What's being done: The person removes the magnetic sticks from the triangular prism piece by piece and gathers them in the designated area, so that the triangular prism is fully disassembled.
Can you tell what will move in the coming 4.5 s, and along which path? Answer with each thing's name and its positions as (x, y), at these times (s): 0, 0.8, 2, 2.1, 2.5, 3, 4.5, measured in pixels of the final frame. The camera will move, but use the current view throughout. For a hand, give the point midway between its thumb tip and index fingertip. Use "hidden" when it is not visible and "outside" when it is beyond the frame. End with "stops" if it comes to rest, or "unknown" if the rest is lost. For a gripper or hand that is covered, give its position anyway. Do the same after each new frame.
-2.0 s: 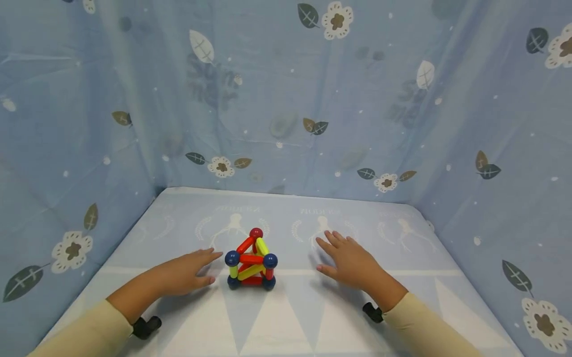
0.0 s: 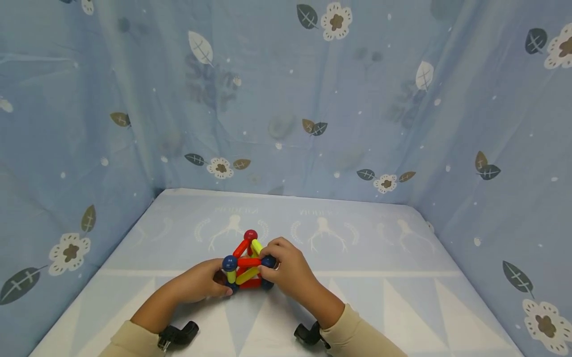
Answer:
blue magnetic ball: (268, 262) (270, 263) (289, 249) (292, 247) (308, 235) (319, 232) hidden
right hand: (256, 265) (258, 268) (275, 250) (280, 247) (300, 233) (314, 230) (302, 227)

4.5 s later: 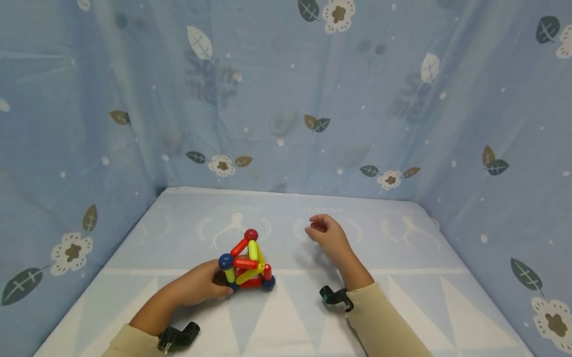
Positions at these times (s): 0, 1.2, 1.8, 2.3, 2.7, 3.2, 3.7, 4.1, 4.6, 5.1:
short red magnetic stick: (267, 272) (267, 270) (269, 265) (275, 262) (294, 248) (319, 233) (334, 232) stops
right hand: (304, 225) (262, 276) (262, 274) (271, 267) (290, 252) (317, 237) (333, 236) (336, 235) stops

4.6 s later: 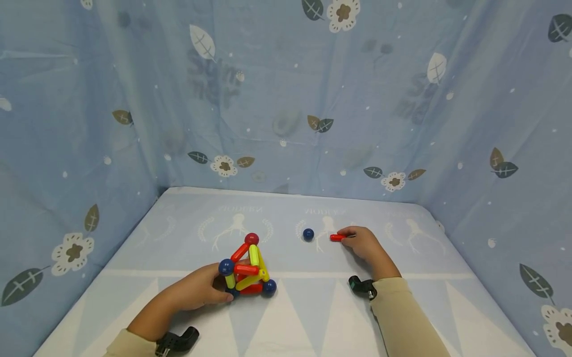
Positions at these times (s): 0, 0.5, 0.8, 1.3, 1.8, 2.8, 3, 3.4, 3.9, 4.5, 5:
long yellow magnetic stick: (249, 281) (249, 281) (249, 281) (249, 281) (253, 285) (267, 275) (276, 270) (295, 259) (323, 246) (360, 235) (377, 240)
right hand: (337, 238) (340, 235) (325, 230) (266, 263) (256, 285) (272, 274) (281, 268) (299, 257) (327, 243) (364, 234) (381, 239)

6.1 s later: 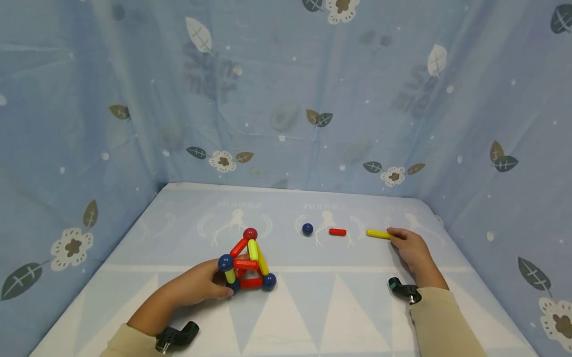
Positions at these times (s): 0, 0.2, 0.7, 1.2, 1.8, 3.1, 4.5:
long yellow magnetic stick: (262, 260) (262, 260) (262, 260) (262, 260) (262, 260) (264, 253) (285, 247)
right hand: (388, 233) (387, 234) (385, 227) (339, 233) (280, 257) (261, 259) (288, 247)

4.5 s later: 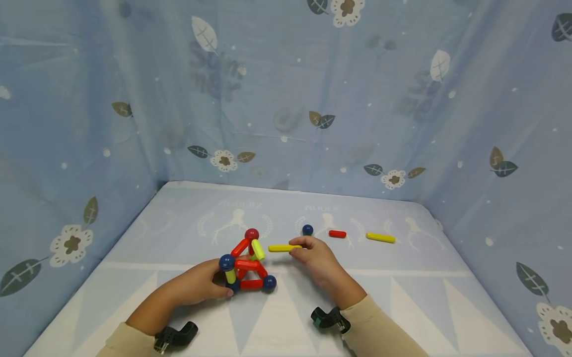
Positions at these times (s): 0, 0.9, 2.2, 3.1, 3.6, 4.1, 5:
long yellow magnetic stick: (285, 248) (327, 237) (380, 240) stops
right hand: (288, 248) (332, 237) (386, 238) (393, 238) (395, 240) (392, 233) (285, 257)

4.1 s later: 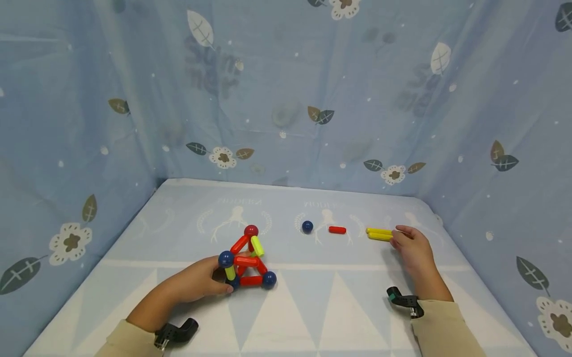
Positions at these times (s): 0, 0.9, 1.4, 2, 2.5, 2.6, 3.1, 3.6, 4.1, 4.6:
short red magnetic stick: (247, 261) (247, 261) (247, 261) (246, 262) (246, 260) (246, 259) (247, 262) (255, 256) (290, 233) (321, 222)
left hand: (232, 283) (233, 283) (233, 281) (234, 281) (233, 281) (233, 282) (236, 280) (236, 277) stops
right hand: (391, 229) (284, 254) (257, 255) (242, 266) (243, 263) (244, 263) (247, 267) (255, 258) (288, 235) (322, 222)

